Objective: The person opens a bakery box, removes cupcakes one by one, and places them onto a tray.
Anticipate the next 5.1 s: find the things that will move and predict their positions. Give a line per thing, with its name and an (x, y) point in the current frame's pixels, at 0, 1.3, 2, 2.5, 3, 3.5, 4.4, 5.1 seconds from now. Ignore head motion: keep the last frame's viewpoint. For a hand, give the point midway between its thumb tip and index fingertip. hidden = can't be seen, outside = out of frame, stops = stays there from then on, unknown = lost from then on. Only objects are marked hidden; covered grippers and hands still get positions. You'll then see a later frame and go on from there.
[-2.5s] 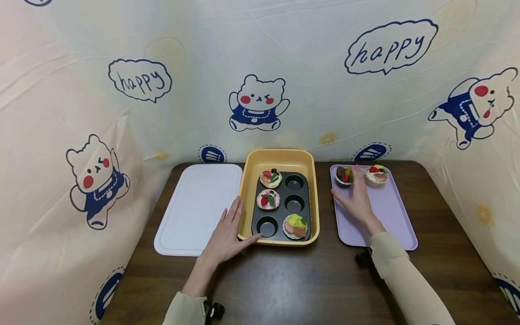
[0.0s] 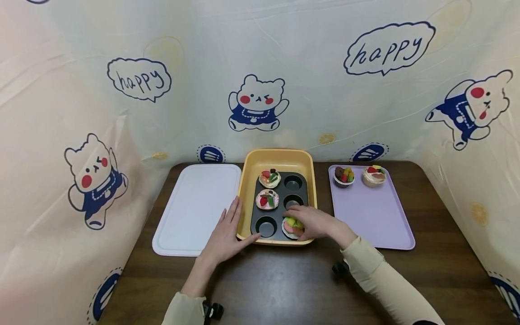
cupcake with yellow-green and pink topping: (293, 227) (291, 218) (294, 209) (292, 206) (296, 202) (306, 200) (335, 199) (358, 202)
right hand: (283, 228) (280, 218) (283, 211) (283, 207) (288, 204) (300, 201) (328, 201) (352, 203)

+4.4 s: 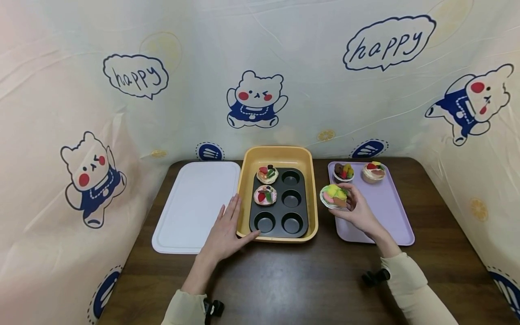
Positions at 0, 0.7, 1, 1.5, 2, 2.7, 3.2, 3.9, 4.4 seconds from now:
cupcake with yellow-green and pink topping: (334, 196) (358, 199) (364, 197) (376, 196) (380, 194) stops
right hand: (327, 198) (352, 200) (358, 198) (371, 197) (375, 194) (377, 195) (378, 195) (379, 195) (382, 191)

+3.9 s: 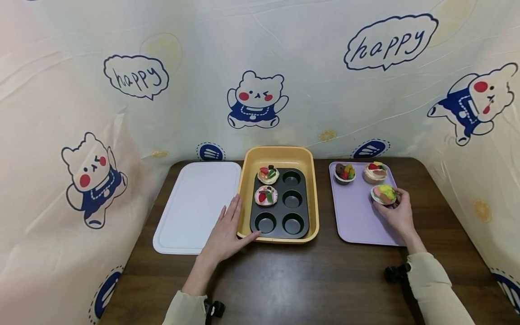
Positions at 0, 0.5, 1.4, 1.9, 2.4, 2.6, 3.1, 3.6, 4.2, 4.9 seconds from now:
right hand: (380, 196) (384, 192) (349, 184) (325, 181) (302, 175) (292, 173) (275, 171) (266, 169) (259, 170) (258, 171)

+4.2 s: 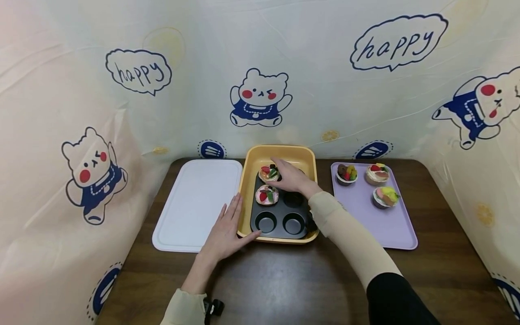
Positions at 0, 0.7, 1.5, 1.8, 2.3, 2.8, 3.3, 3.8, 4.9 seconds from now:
cream cupcake with red fruit and green leaf: (269, 172) (269, 173) (268, 172) (268, 172) (268, 173) (268, 175) (272, 170) (272, 168) (282, 165)
right hand: (261, 169) (260, 170) (259, 174) (259, 174) (259, 175) (259, 177) (263, 171) (263, 169) (271, 166)

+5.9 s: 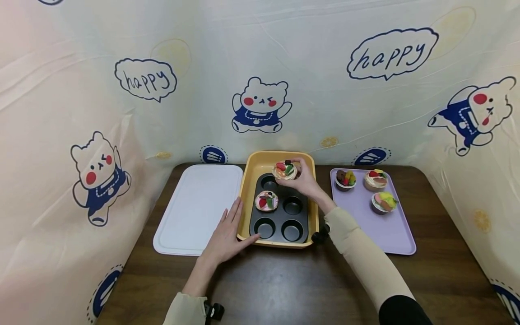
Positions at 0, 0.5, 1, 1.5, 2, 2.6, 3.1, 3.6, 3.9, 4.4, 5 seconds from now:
cream cupcake with red fruit and green leaf: (285, 170) (291, 170) (298, 172) (307, 175) (319, 179) (332, 184) (347, 191) (350, 198) stops
right hand: (277, 171) (284, 171) (291, 172) (300, 175) (312, 178) (326, 183) (341, 191) (343, 197) stops

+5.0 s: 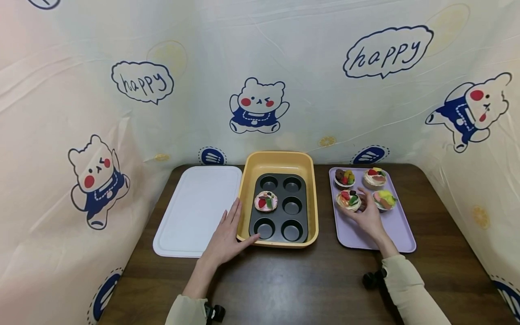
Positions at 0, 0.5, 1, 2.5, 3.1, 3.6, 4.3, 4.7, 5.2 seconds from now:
right hand: (344, 198) (338, 191) (313, 195) (255, 195) (253, 197) (256, 200) (255, 200) (258, 197) (262, 193)

